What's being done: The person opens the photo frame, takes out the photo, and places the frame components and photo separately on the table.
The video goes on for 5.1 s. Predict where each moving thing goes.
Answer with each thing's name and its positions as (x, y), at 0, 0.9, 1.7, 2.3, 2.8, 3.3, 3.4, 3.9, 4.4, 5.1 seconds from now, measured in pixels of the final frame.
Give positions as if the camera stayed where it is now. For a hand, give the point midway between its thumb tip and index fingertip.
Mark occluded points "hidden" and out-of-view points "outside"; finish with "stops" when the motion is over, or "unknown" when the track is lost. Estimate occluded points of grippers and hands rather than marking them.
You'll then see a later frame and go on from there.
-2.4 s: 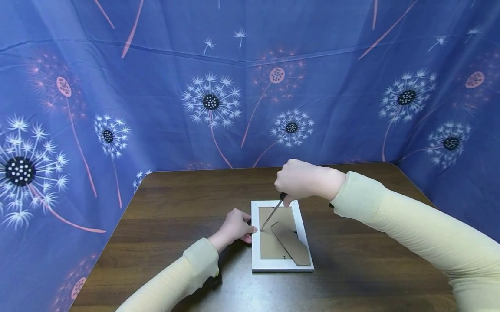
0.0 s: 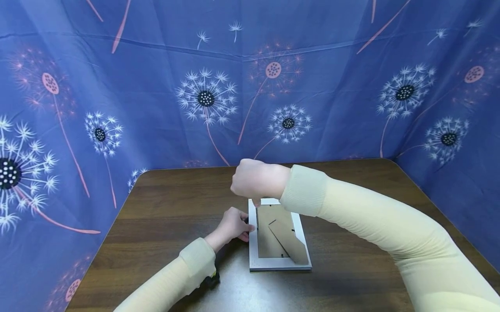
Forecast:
black-handled screwdriver: (256, 209) (275, 202) (299, 209) (298, 214) (296, 213) (297, 213) (296, 213) (292, 210) (276, 201) (254, 209)
right hand: (258, 201) (290, 187) (320, 210) (322, 215) (319, 216) (319, 215) (318, 216) (312, 211) (291, 200) (252, 199)

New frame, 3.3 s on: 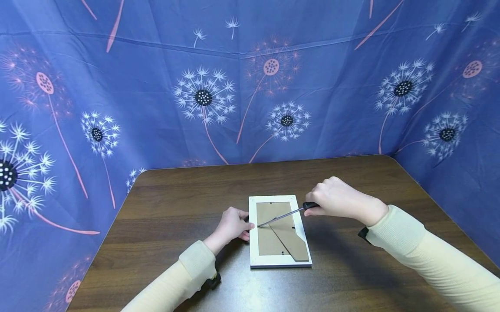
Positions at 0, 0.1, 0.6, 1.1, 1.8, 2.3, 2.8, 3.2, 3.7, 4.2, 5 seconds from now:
black-handled screwdriver: (296, 211) (296, 211) (292, 208) (275, 199) (253, 208) (255, 209) (280, 201) (296, 186) (291, 181) (298, 174) (285, 182)
left hand: (257, 222) (256, 223) (256, 222) (257, 222) (257, 222) (257, 222) (256, 221) (253, 225) (253, 248) (254, 264) (257, 265)
right hand: (318, 213) (318, 213) (311, 208) (291, 198) (251, 198) (256, 199) (297, 200) (315, 190) (311, 190) (312, 186) (297, 197)

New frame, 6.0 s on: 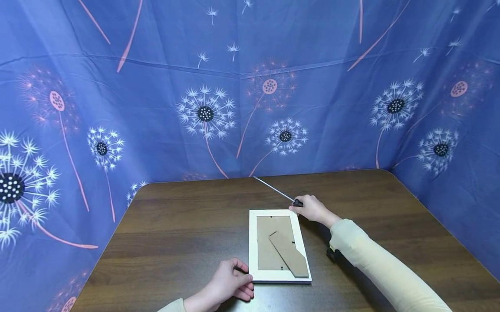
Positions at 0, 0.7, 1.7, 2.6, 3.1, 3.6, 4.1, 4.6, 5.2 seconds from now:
black-handled screwdriver: (285, 196) (289, 197) (297, 201) (303, 205) (307, 208) (310, 211) (313, 213) (314, 217) (315, 222)
right hand: (297, 211) (302, 213) (309, 218) (315, 222) (318, 226) (320, 229) (323, 231) (325, 236) (324, 240)

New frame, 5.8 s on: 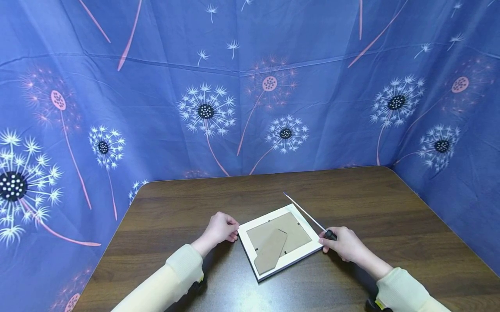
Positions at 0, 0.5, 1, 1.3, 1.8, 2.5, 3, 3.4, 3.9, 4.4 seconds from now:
black-handled screwdriver: (316, 223) (317, 227) (318, 230) (318, 232) (317, 235) (318, 234) (318, 226) (310, 222) (298, 227) (297, 225)
left hand: (243, 230) (244, 226) (246, 222) (247, 220) (248, 218) (247, 219) (246, 232) (247, 244) (250, 245) (251, 245)
right hand: (326, 242) (324, 245) (325, 249) (325, 253) (324, 257) (327, 256) (331, 243) (328, 239) (321, 235) (320, 228)

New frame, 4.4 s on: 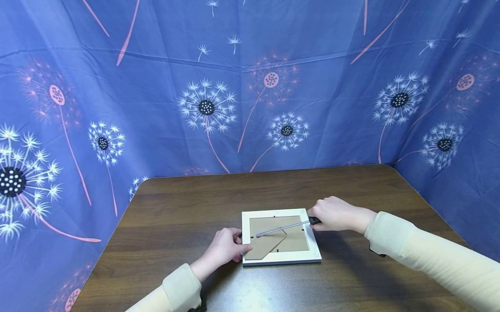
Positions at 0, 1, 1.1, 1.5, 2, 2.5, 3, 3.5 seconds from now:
black-handled screwdriver: (298, 224) (292, 222) (292, 222) (291, 223) (291, 222) (289, 221) (279, 213) (269, 212)
right hand: (321, 227) (315, 223) (316, 223) (314, 223) (312, 224) (311, 223) (300, 212) (287, 210)

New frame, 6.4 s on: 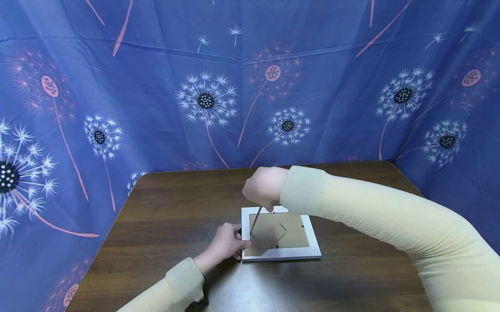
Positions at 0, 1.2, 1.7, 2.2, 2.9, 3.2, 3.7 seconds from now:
black-handled screwdriver: (259, 212) hidden hidden (259, 216) (281, 213) (289, 210) (295, 202)
left hand: (253, 238) (254, 237) (255, 241) (255, 240) (249, 236) (248, 239) (249, 248)

